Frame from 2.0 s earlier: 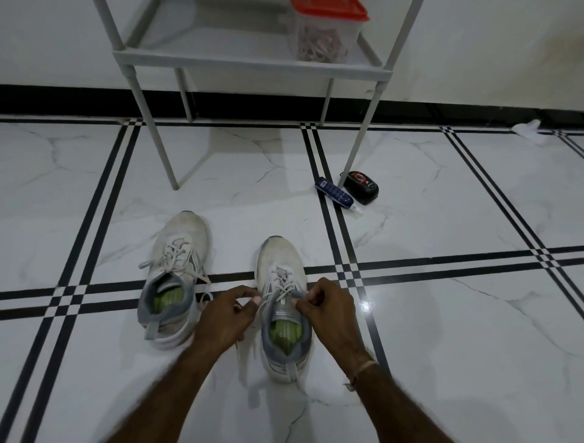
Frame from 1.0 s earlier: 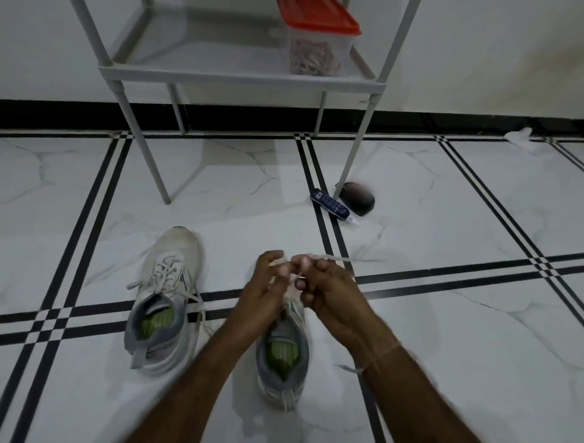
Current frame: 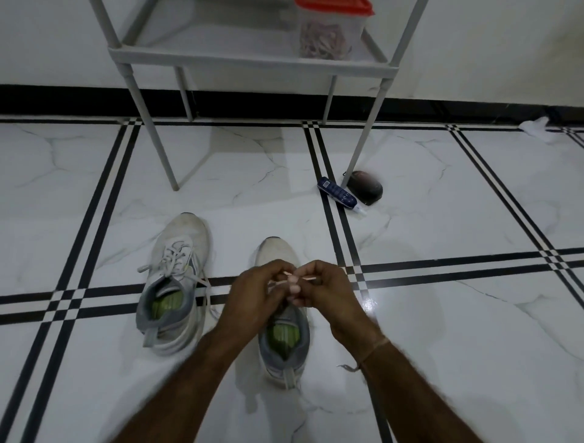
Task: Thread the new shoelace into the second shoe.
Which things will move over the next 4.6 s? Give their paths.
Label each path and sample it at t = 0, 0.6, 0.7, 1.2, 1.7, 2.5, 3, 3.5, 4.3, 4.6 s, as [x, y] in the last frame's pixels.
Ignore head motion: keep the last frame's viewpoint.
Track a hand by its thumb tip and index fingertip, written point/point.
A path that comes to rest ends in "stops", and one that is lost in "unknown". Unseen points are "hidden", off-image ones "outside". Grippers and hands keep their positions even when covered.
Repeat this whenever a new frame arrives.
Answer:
white sneaker with green insole: [282, 320] [282, 316] [282, 316] [280, 317] [276, 312] [280, 307] [282, 309] [278, 313] [279, 317] [287, 310]
white shoelace: [290, 279] [284, 290] [284, 290] [282, 289] [286, 292] [280, 286] [281, 288] [281, 290] [291, 286] [299, 266]
left hand: [296, 279]/[296, 271] [289, 299]/[287, 300] [292, 302]/[288, 301] [290, 303]/[288, 301] [290, 309]/[287, 305] [278, 304]/[269, 292] [274, 302]/[269, 304] [261, 297]/[258, 303] [279, 273]/[288, 284] [297, 270]/[308, 276]
right hand: [292, 278]/[294, 279] [301, 304]/[297, 300] [302, 305]/[297, 302] [298, 308]/[293, 305] [367, 252]/[371, 257] [292, 295]/[300, 303] [296, 289]/[295, 294] [305, 291]/[302, 302] [304, 258]/[299, 265] [299, 222]/[297, 217]

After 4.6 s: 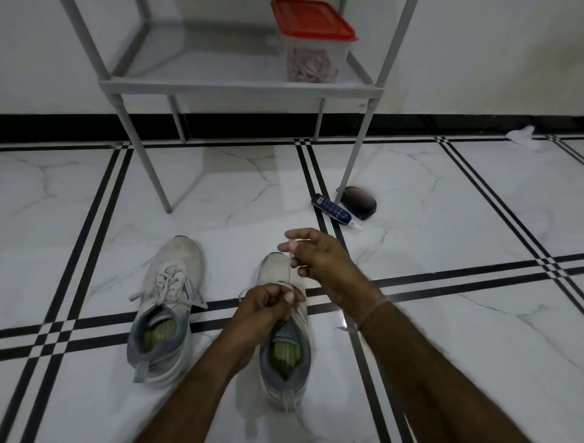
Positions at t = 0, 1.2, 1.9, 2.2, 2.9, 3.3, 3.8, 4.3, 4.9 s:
white sneaker with green insole: [285, 334] [285, 334] [285, 334] [285, 334] [278, 321] [281, 323] [282, 325] stops
white shoelace: [294, 289] [287, 302] [281, 307] [284, 307] [278, 308] [279, 311] [279, 304] stops
left hand: [292, 293]/[303, 299] [276, 294]/[280, 308] [226, 295]/[224, 273] [279, 310]/[284, 306] [236, 295]/[233, 303] [233, 301]/[232, 302] [258, 300]/[245, 321] [272, 308]/[271, 324] [267, 314]/[267, 319]
right hand: [292, 243]/[290, 238] [353, 258]/[351, 282] [298, 305]/[294, 315] [296, 305]/[291, 314] [322, 293]/[325, 305] [327, 294]/[328, 307] [307, 302]/[315, 305] [293, 309]/[310, 343] [304, 338]/[316, 342]

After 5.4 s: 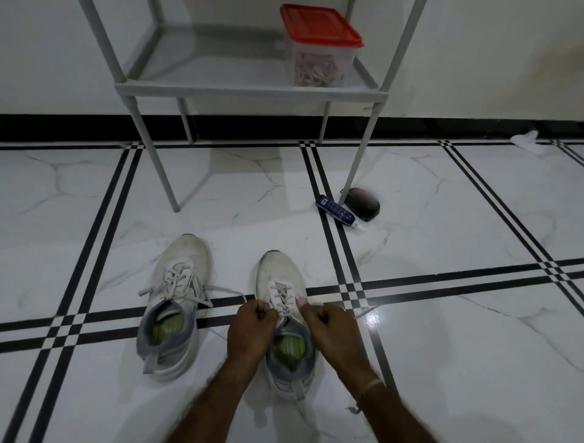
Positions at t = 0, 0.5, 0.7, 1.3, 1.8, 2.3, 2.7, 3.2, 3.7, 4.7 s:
white sneaker with green insole: [286, 323] [287, 324] [290, 328] [289, 334] [289, 334] [289, 352] [290, 338] [290, 331] stops
white shoelace: [283, 302] [285, 301] [288, 298] [301, 255] [304, 241] [299, 238] [294, 267] [282, 280] [288, 302] [286, 304]
left hand: [275, 311]/[273, 317] [268, 294]/[281, 300] [261, 263]/[276, 270] [297, 153]/[312, 151] [312, 145]/[309, 148] [307, 153]/[309, 161] [299, 238]/[313, 244] [275, 247]/[291, 259] [288, 297]/[287, 293] [270, 315]/[270, 327]
right hand: [300, 300]/[312, 333] [309, 291]/[299, 297] [317, 264]/[305, 269] [333, 160]/[318, 155] [336, 135]/[323, 139] [324, 148]/[310, 153] [296, 216]/[289, 226] [284, 293]/[288, 306] [291, 294]/[297, 294] [298, 306]/[305, 317]

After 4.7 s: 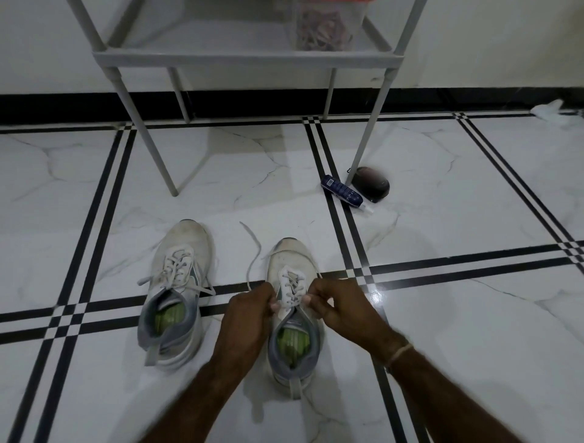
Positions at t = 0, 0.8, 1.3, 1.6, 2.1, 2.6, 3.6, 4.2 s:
white sneaker with green insole: [294, 315] [293, 315] [295, 320] [295, 326] [291, 332] [291, 333] [281, 333] [283, 323]
white shoelace: [291, 292] [294, 300] [293, 295] [290, 295] [288, 312] [290, 307] [281, 302] [280, 302]
left hand: [274, 303]/[275, 316] [259, 300]/[275, 307] [284, 279]/[291, 291] [288, 292]/[289, 291] [290, 290]/[284, 304] [291, 301]/[289, 306] [283, 291]/[289, 313] [259, 283]/[260, 306]
right hand: [303, 294]/[311, 305] [322, 310]/[315, 324] [304, 280]/[294, 288] [297, 293]/[287, 287] [294, 296]/[293, 302] [297, 287]/[299, 298] [283, 302]/[292, 314] [304, 305]/[301, 315]

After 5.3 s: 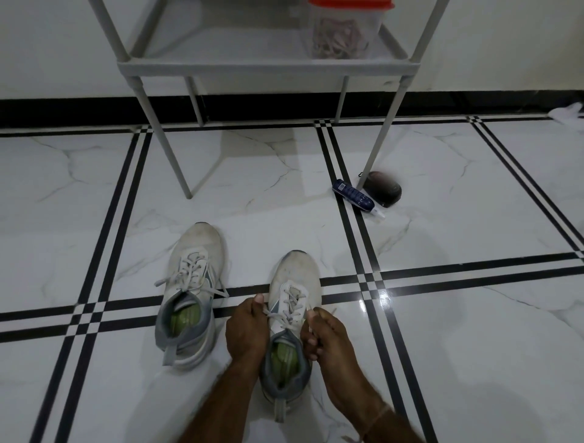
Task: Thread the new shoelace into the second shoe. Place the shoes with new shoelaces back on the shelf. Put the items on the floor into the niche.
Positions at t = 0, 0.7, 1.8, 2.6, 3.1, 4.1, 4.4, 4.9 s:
white sneaker with green insole: [289, 332] [287, 309] [255, 282] outside hidden outside outside outside
white sneaker with green insole: [191, 294] [191, 294] [203, 293] hidden hidden outside outside outside
white shoelace: [288, 311] [287, 294] [252, 262] outside hidden outside outside outside
left hand: [253, 294]/[264, 306] [279, 306]/[279, 304] [204, 304]/[188, 317] unknown
right hand: [309, 314]/[309, 331] [294, 329]/[305, 297] [262, 291]/[263, 284] unknown

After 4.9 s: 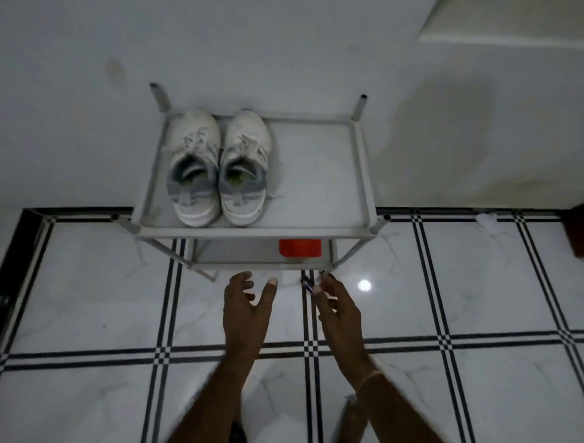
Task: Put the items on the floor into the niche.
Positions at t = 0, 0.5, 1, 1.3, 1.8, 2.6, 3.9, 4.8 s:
blue spray bottle: [308, 285] [308, 285] [308, 285] [308, 285] [310, 285] [374, 317] hidden outside
black shoe polish sponge case: [330, 285] [330, 285] [328, 279] [341, 296] [344, 301] [404, 325] hidden outside
left hand: [272, 281]/[253, 274] [331, 310]/[316, 310] [314, 296]/[301, 296] [318, 293]/[301, 295] [316, 306]/[320, 288] [392, 324]/[381, 325] unknown
right hand: [316, 289]/[318, 276] [344, 311]/[351, 303] [323, 286]/[334, 275] [338, 292]/[346, 292] [343, 298]/[348, 296] [412, 321]/[403, 320] unknown

